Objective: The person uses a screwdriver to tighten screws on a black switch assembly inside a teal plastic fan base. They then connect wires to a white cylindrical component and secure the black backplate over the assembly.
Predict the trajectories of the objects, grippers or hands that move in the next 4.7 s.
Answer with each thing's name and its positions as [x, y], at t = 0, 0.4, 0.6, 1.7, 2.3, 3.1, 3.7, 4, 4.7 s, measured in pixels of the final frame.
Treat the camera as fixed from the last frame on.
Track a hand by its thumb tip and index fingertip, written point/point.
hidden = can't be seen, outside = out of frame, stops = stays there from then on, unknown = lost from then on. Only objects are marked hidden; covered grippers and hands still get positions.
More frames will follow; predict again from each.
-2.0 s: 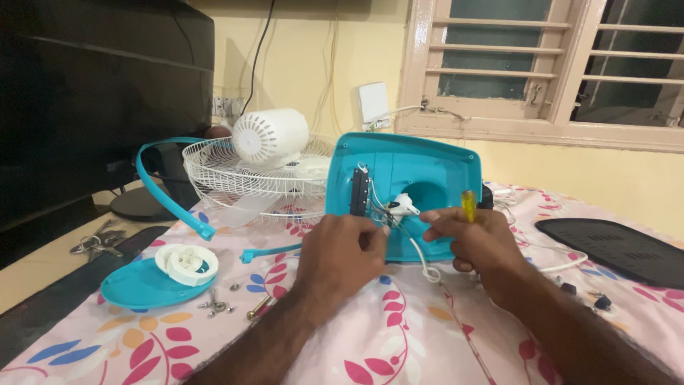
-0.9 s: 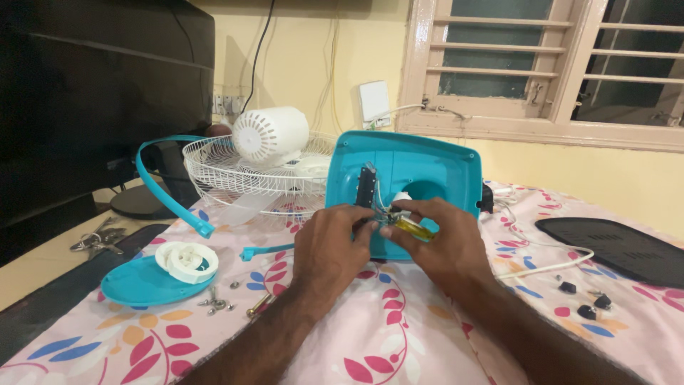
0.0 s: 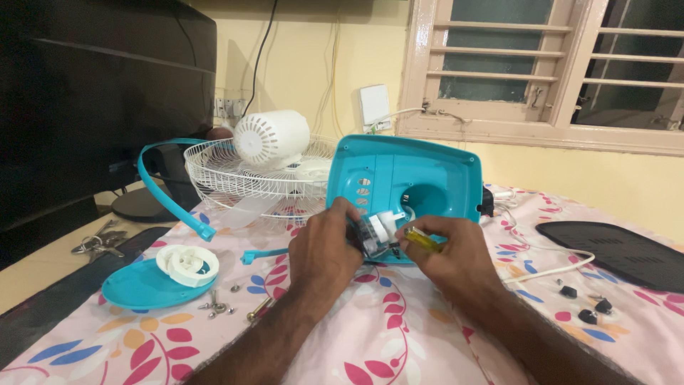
yellow-handled screwdriver: [421, 240] [408, 230] [408, 232] [419, 240] [403, 204] [395, 175] [393, 174] [394, 174] [440, 188]
black switch assembly: [363, 234] [369, 256] [369, 256] [382, 236] [372, 213] [366, 201] [364, 199] [365, 200] [371, 200]
white cylindrical capacitor: [386, 222] [393, 233] [391, 235] hidden [402, 251] stops
left hand: [350, 245]/[352, 219] [351, 248]/[359, 222] [356, 253]/[367, 231] [354, 227]/[361, 226] [357, 227]/[354, 217] [354, 227]/[351, 224] [356, 220]/[349, 226] [357, 221]/[346, 229] [358, 212]/[330, 191]
right hand: [404, 245]/[404, 242] [401, 233]/[399, 202] [404, 239]/[395, 211] [389, 255]/[415, 228] [386, 207]/[388, 193] [377, 188]/[381, 174] [374, 187]/[382, 181] [374, 188]/[383, 181] [408, 189]/[421, 180]

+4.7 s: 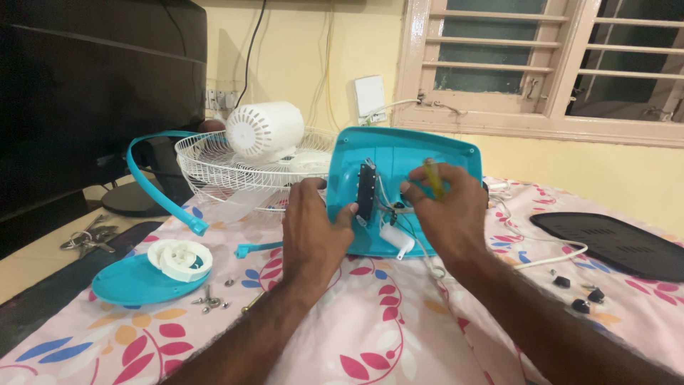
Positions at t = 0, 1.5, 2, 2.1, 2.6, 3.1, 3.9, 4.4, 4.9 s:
yellow-handled screwdriver: [435, 181] [494, 205] [488, 246] [501, 262] [501, 262] [501, 262] hidden hidden hidden
small metal screw: hidden hidden hidden hidden hidden hidden [377, 183] [375, 170] [369, 170]
left hand: [352, 205]/[324, 184] [362, 208]/[342, 196] [361, 208]/[342, 197] [360, 208]/[341, 195] [359, 209]/[342, 200] [361, 209]/[342, 197] [362, 209]/[341, 196] [359, 214]/[350, 183] [361, 214]/[353, 195]
right hand: [403, 182]/[415, 172] [491, 213]/[500, 212] [488, 253]/[504, 249] [500, 245]/[509, 243] [586, 285]/[575, 282] [586, 285]/[572, 277] [386, 184]/[384, 179] [378, 170]/[383, 159] [373, 171]/[381, 158]

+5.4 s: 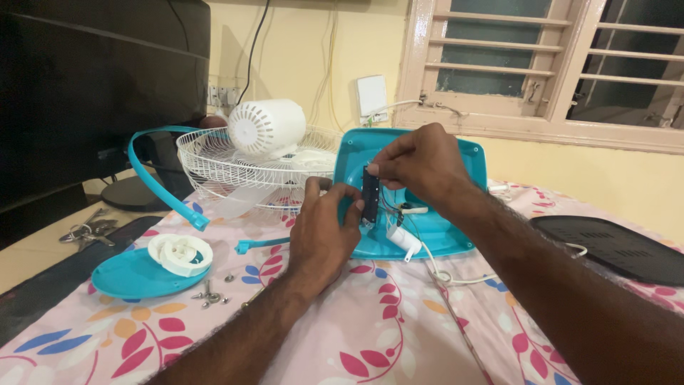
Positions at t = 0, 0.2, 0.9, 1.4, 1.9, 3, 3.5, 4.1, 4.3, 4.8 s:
right hand: [372, 170]/[378, 166] [373, 165]/[382, 167] [369, 156]/[385, 168] [369, 163]/[394, 189] [374, 165]/[385, 168] [374, 170]/[385, 163] [373, 167]/[388, 167] [369, 160]/[388, 179] [372, 165]/[389, 163] [370, 166]/[389, 173]

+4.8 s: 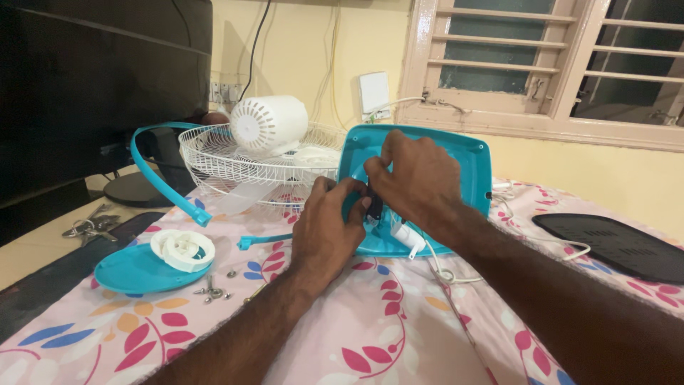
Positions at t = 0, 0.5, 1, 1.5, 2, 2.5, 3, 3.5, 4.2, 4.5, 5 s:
right hand: [374, 161]/[393, 169] [375, 162]/[390, 157] [375, 162]/[393, 161] [366, 127]/[391, 158] [436, 74]/[446, 93] [441, 93]/[441, 98] [379, 166]/[392, 167] [371, 159]/[386, 160] [515, 245]/[517, 252] [545, 240]/[542, 245] [605, 289]/[592, 282]

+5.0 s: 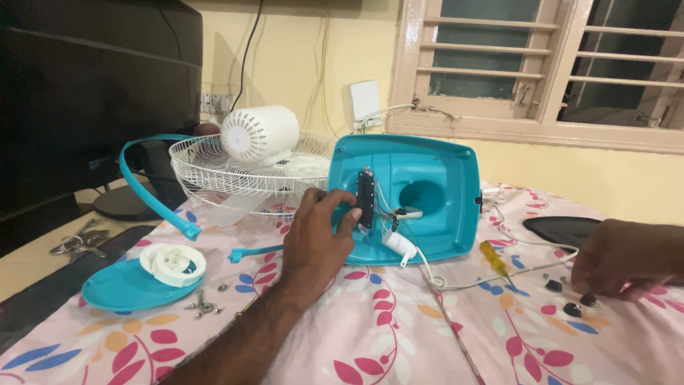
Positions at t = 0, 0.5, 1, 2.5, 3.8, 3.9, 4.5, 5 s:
right hand: [595, 289]/[583, 283] [574, 289]/[564, 276] [560, 275]/[560, 278] [366, 236]/[372, 232] [358, 230]/[369, 247] [358, 230]/[367, 245] [361, 226]/[377, 253] [363, 233]/[373, 234]

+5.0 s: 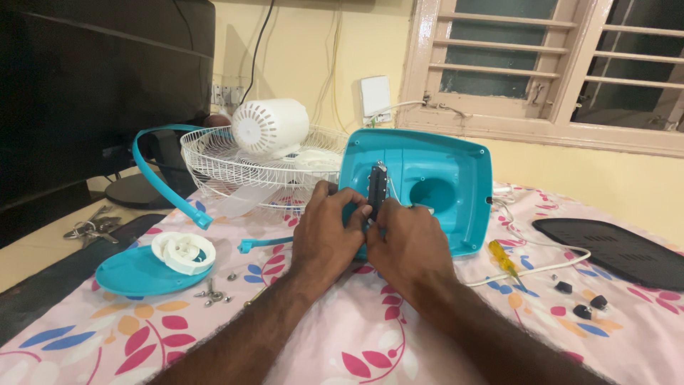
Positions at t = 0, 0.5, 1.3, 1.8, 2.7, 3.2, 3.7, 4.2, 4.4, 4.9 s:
yellow-handled screwdriver: [506, 262] [506, 262] [506, 262] [506, 262] [506, 262] [506, 262] [539, 241] [409, 225] [409, 241] [415, 245]
right hand: [374, 226]/[383, 227] [373, 222]/[384, 241] [372, 224]/[385, 242] [373, 221]/[385, 234] [373, 223]/[384, 241] [489, 214]/[496, 210] [519, 223]/[544, 236] [425, 223]/[433, 229] [398, 245]/[415, 236] [405, 248]/[418, 255]

